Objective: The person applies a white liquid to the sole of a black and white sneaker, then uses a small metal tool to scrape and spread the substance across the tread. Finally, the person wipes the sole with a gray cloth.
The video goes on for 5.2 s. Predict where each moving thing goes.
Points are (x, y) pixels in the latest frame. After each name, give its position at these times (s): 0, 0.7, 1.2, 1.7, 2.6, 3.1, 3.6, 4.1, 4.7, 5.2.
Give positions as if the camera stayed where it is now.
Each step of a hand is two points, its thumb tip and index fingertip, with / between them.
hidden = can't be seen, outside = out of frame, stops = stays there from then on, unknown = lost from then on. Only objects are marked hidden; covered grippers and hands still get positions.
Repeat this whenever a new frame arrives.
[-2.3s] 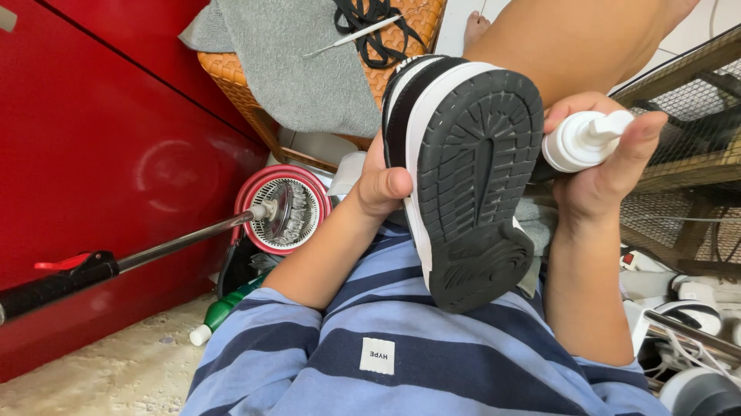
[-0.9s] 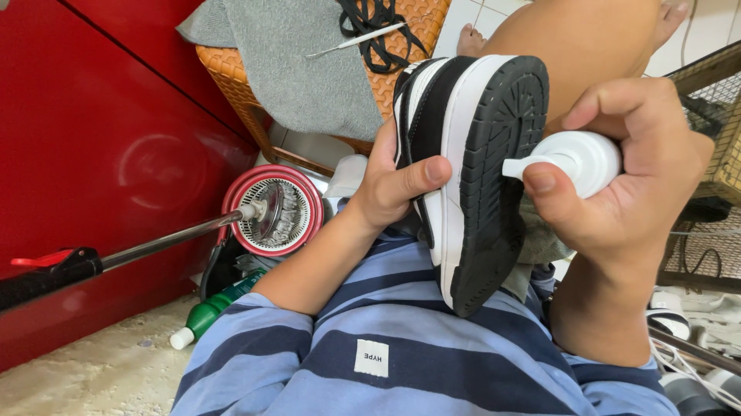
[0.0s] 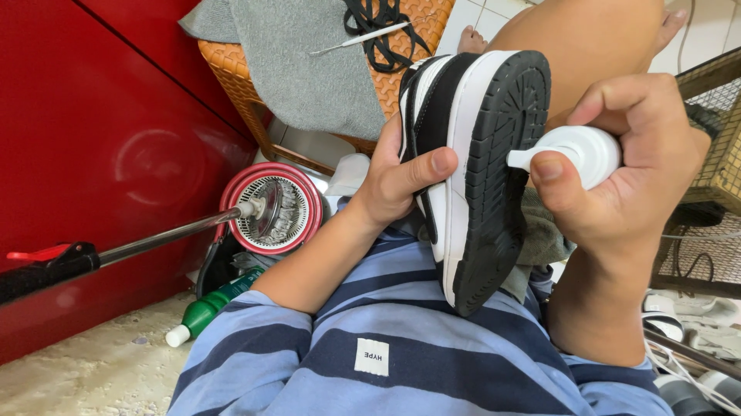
black and white sneaker: (477, 177) (476, 178) (453, 175) (367, 166) (356, 171) (350, 179) (352, 182) (411, 165) (508, 187) (527, 196)
foam bottle with white pump: (575, 159) (572, 163) (624, 77) outside (472, 15) stops
thin metal scraping tool: (361, 38) (361, 38) (361, 38) (361, 38) (361, 38) (385, 8) (444, 15) (634, 36) (609, 158) (612, 159)
left hand: (452, 154)/(456, 103) (446, 155)/(456, 102) (418, 141)/(452, 100) (289, 122)/(339, 94) (273, 130)/(334, 96) (265, 138)/(337, 98) (266, 149)/(349, 103) (377, 103)/(408, 84) (492, 100)/(512, 132) (513, 114)/(534, 122)
right hand: (544, 160)/(583, 120) (537, 163)/(581, 124) (628, 99)/(647, 19) outside outside (360, 43)/(351, 45) outside (591, 8)/(571, 13) (639, 156)/(635, 157) (648, 162)/(637, 159)

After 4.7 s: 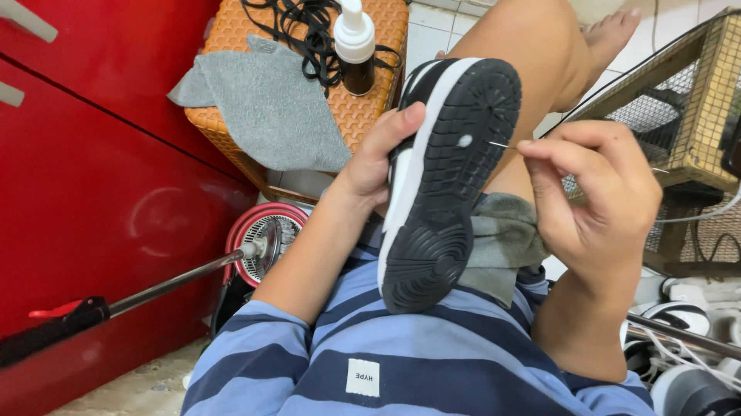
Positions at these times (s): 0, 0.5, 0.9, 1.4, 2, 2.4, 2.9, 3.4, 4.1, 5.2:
black and white sneaker: (447, 185) (462, 191) stops
thin metal scraping tool: (509, 147) (510, 147) (509, 158) (515, 156) (510, 159) (509, 155) (501, 163) (511, 156) (496, 159) (506, 153)
left hand: (418, 110)/(445, 137) (433, 119)/(461, 126) (435, 119)/(465, 122) (441, 122)/(468, 118) (439, 122)/(468, 133) (438, 120)/(467, 137) (440, 123)/(470, 131) (439, 123)/(470, 125) (435, 123)/(468, 133) (433, 123)/(465, 139)
right hand: (538, 143)/(530, 144) (545, 148)/(532, 145) (546, 158)/(528, 157) (547, 155)/(533, 156) (545, 160)/(530, 159) (542, 158)/(529, 155) (533, 163)/(518, 162) (541, 158)/(529, 158) (523, 157)/(513, 157) (533, 153)/(522, 154)

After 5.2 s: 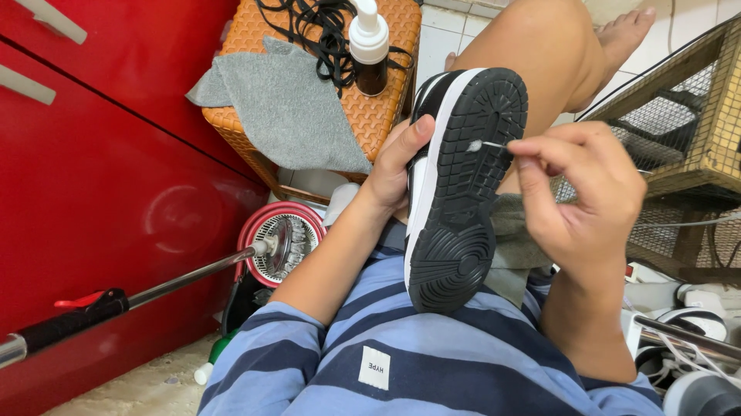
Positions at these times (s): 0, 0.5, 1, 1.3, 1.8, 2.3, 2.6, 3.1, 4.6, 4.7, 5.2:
thin metal scraping tool: (501, 146) (494, 150) (502, 146) (500, 150) (501, 152) (501, 153) (504, 150) (505, 148) (490, 152) (485, 152) (491, 146)
left hand: (429, 120)/(462, 134) (426, 121)/(458, 139) (428, 122)/(460, 131) (428, 121)/(462, 130) (431, 119)/(466, 126) (430, 119)/(464, 128) (432, 121)/(464, 121) (432, 121)/(466, 118) (429, 119)/(466, 129) stops
right hand: (528, 145)/(516, 146) (521, 150)/(511, 148) (533, 145)/(518, 145) (533, 151)/(517, 151) (533, 151)/(517, 154) (537, 150)/(515, 154) (541, 150)/(518, 152) (538, 147)/(521, 150) (528, 151)/(509, 148) (521, 149)/(502, 150) (528, 144)/(507, 145)

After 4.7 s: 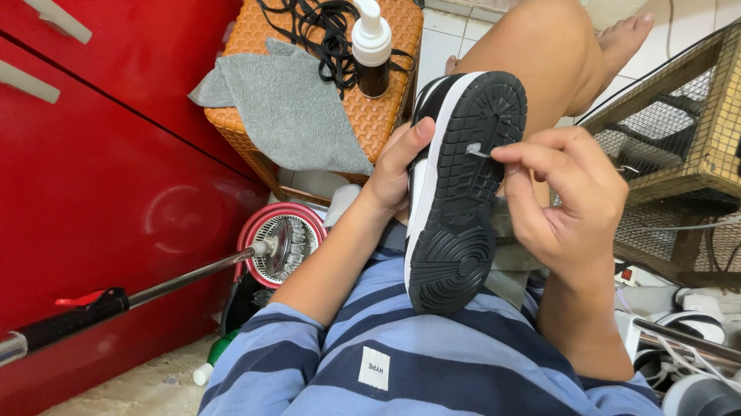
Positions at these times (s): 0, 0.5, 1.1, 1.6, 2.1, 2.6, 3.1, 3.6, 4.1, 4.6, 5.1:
thin metal scraping tool: (485, 155) (491, 149) (491, 154) (500, 150) (497, 157) (496, 153) (492, 155) (496, 151) (496, 147) (490, 150) (501, 153)
right hand: (521, 152)/(502, 152) (528, 147)/(506, 148) (528, 150)/(505, 152) (540, 155)/(515, 150) (534, 159)/(509, 158) (535, 157)/(511, 154) (533, 157)/(505, 156) (537, 154)/(511, 152) (534, 151)/(511, 148) (527, 151)/(505, 150) (543, 153)/(515, 151)

